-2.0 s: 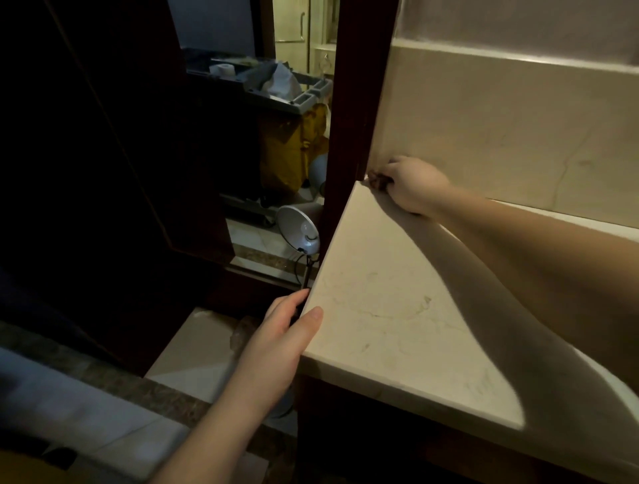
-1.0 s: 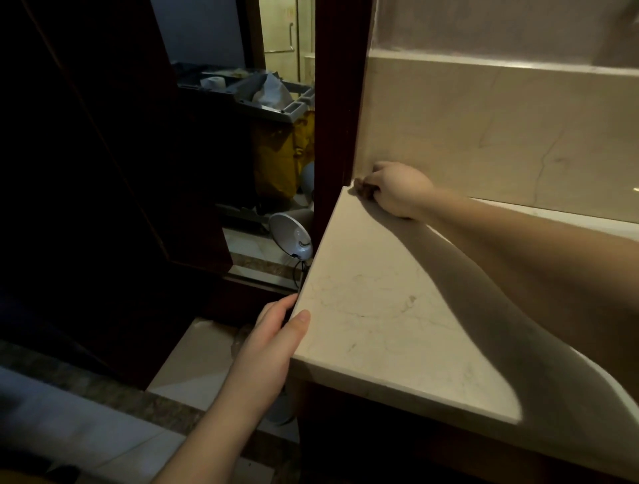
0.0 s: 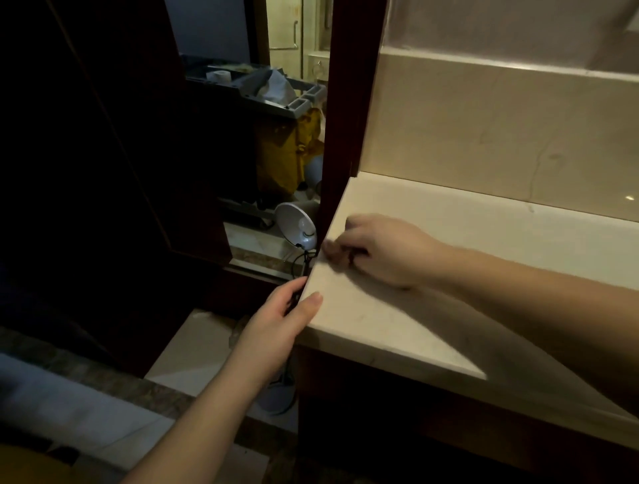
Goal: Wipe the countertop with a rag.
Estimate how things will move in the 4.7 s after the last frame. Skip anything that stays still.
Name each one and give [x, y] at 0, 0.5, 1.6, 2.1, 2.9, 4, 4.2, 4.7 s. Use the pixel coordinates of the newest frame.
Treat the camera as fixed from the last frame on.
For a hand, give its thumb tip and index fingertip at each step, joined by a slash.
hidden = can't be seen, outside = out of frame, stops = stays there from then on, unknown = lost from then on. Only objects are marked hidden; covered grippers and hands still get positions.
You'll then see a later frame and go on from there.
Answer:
brown rag: [339, 255] [324, 313] [349, 298] [362, 279] [369, 307] [383, 207] [372, 217] [378, 200]
left hand: [323, 295]/[312, 275] [319, 343]/[312, 292] [323, 285]/[315, 277] [320, 281]/[313, 275] [320, 287]/[315, 279] [339, 236]/[329, 230] [350, 224]/[333, 220] [351, 227]/[332, 231]
right hand: [354, 252]/[336, 249] [341, 315]/[322, 311] [365, 295]/[350, 292] [371, 277]/[359, 275] [387, 311]/[377, 309] [393, 206]/[384, 207] [385, 216]/[377, 216] [387, 198]/[382, 199]

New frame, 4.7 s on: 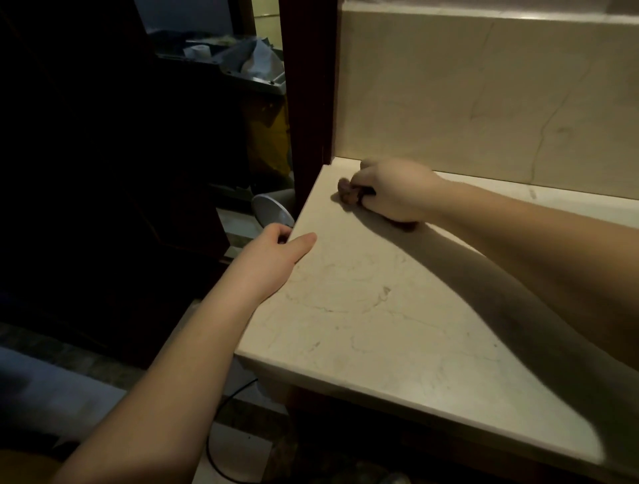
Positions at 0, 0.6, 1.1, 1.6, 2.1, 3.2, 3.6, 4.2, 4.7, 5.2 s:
brown rag: [350, 193] [390, 177] [351, 164] [390, 172] [382, 189] [384, 301] [383, 227] [312, 326] [329, 346] [328, 371]
right hand: [361, 190]/[356, 191] [393, 173]/[395, 174] [354, 162]/[352, 161] [400, 172]/[394, 172] [396, 187]/[386, 186] [400, 302]/[395, 297] [396, 226]/[390, 223] [334, 324]/[312, 317] [354, 343]/[322, 335] [349, 368]/[323, 353]

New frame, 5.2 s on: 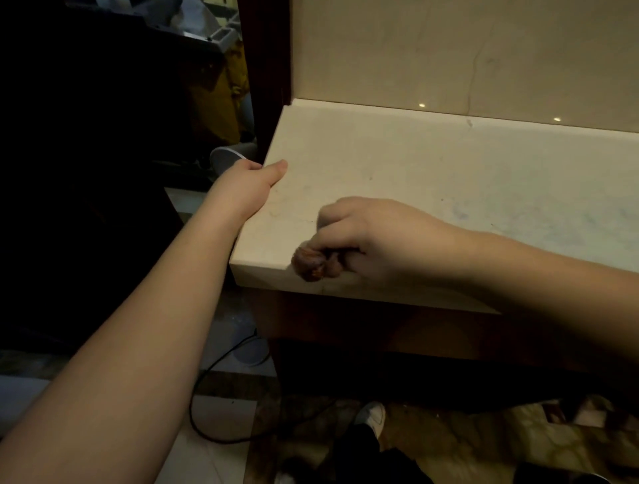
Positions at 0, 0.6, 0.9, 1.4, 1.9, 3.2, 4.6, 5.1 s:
brown rag: [318, 263] [376, 278] [360, 267] [376, 185] [378, 176] [365, 113] [399, 116] [416, 125]
left hand: [285, 155]/[266, 167] [285, 154]/[264, 164] [289, 155]/[267, 162] [330, 166]/[304, 140] [341, 177]/[324, 174] [338, 172]/[323, 177] [338, 176]/[318, 181] [340, 171]/[319, 180]
right hand: [336, 253]/[310, 253] [397, 270]/[368, 269] [387, 259]/[356, 257] [391, 175]/[373, 174] [394, 166]/[377, 166] [376, 108]/[368, 113] [413, 111]/[401, 116] [428, 119]/[415, 119]

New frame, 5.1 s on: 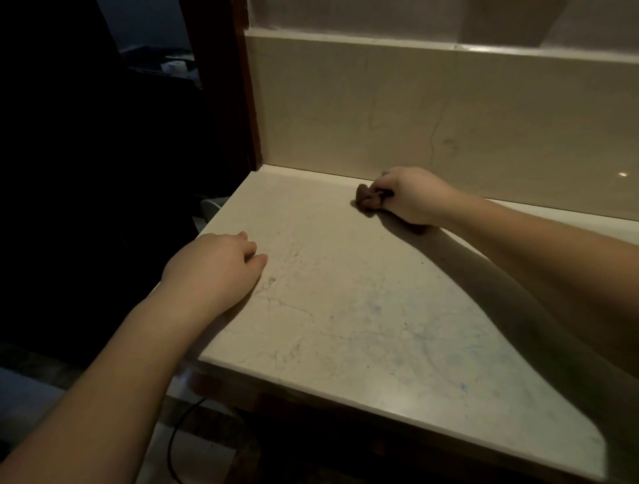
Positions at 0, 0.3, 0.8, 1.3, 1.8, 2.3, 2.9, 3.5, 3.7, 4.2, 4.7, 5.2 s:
brown rag: [369, 199] [369, 247] [374, 265] [386, 242] [394, 256] [390, 299] [365, 292] [378, 287] [369, 261] [409, 295] [353, 328] [355, 352]
left hand: [261, 246]/[250, 250] [262, 245]/[255, 247] [266, 243]/[254, 243] [265, 241]/[250, 245] [280, 250]/[264, 258] [286, 266]/[273, 263] [280, 268]/[270, 261] [270, 270]/[262, 274] [267, 271]/[260, 272] [264, 282]/[259, 273] [258, 292]/[256, 278] [304, 287]/[262, 285]
right hand: [380, 195]/[370, 193] [384, 240]/[367, 240] [387, 253]/[372, 256] [400, 234]/[388, 235] [407, 249]/[394, 248] [399, 291]/[390, 287] [382, 285]/[365, 280] [397, 287]/[377, 279] [378, 261]/[369, 258] [403, 299]/[398, 294] [364, 328]/[347, 316] [368, 349]/[344, 338]

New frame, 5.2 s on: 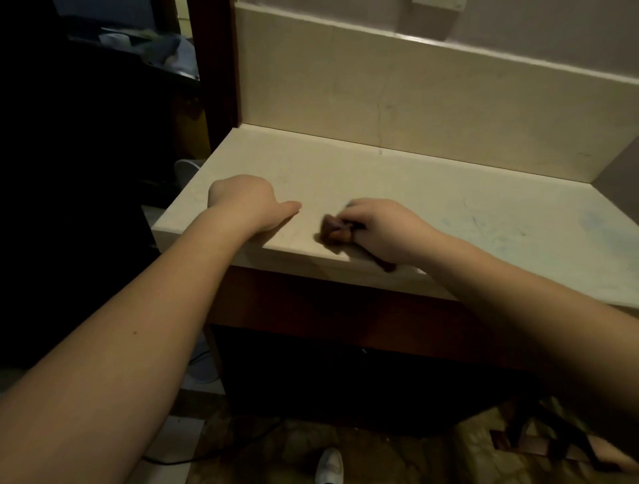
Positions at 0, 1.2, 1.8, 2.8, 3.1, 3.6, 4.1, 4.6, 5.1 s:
brown rag: [338, 232] [367, 201] [367, 194] [380, 219] [369, 166] [367, 152] [389, 165] [396, 154] [391, 149]
left hand: [297, 197]/[260, 205] [298, 202]/[261, 209] [298, 202]/[260, 210] [298, 203]/[271, 202] [361, 205]/[343, 205] [366, 198]/[339, 205] [368, 197]/[337, 206] [366, 195]/[336, 208] [370, 199]/[338, 209]
right hand: [347, 227]/[330, 224] [373, 198]/[368, 202] [372, 195]/[370, 194] [389, 210]/[374, 211] [377, 167]/[374, 173] [369, 155]/[366, 159] [397, 164]/[390, 170] [405, 153]/[396, 155] [400, 149]/[391, 154]

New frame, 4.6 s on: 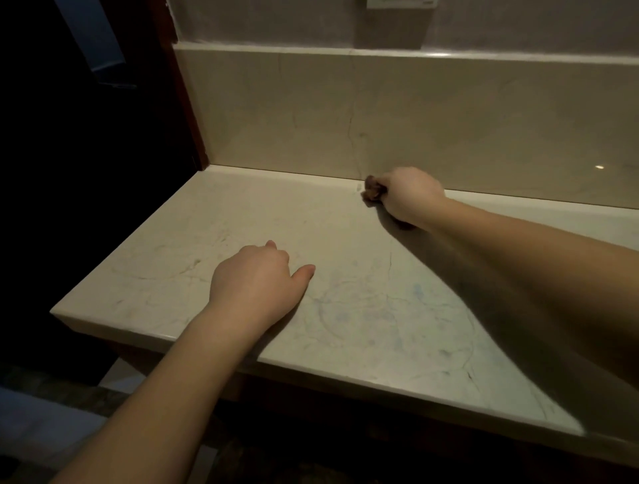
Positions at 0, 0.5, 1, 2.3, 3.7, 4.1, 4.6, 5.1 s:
brown rag: [374, 191] [368, 185] [363, 187] [367, 257] [395, 356] [352, 346] [349, 328] [407, 302]
right hand: [384, 189]/[376, 191] [378, 185]/[370, 190] [374, 186]/[371, 189] [376, 255]/[363, 250] [398, 356]/[375, 346] [357, 346]/[343, 336] [352, 329]/[348, 327] [401, 301]/[407, 293]

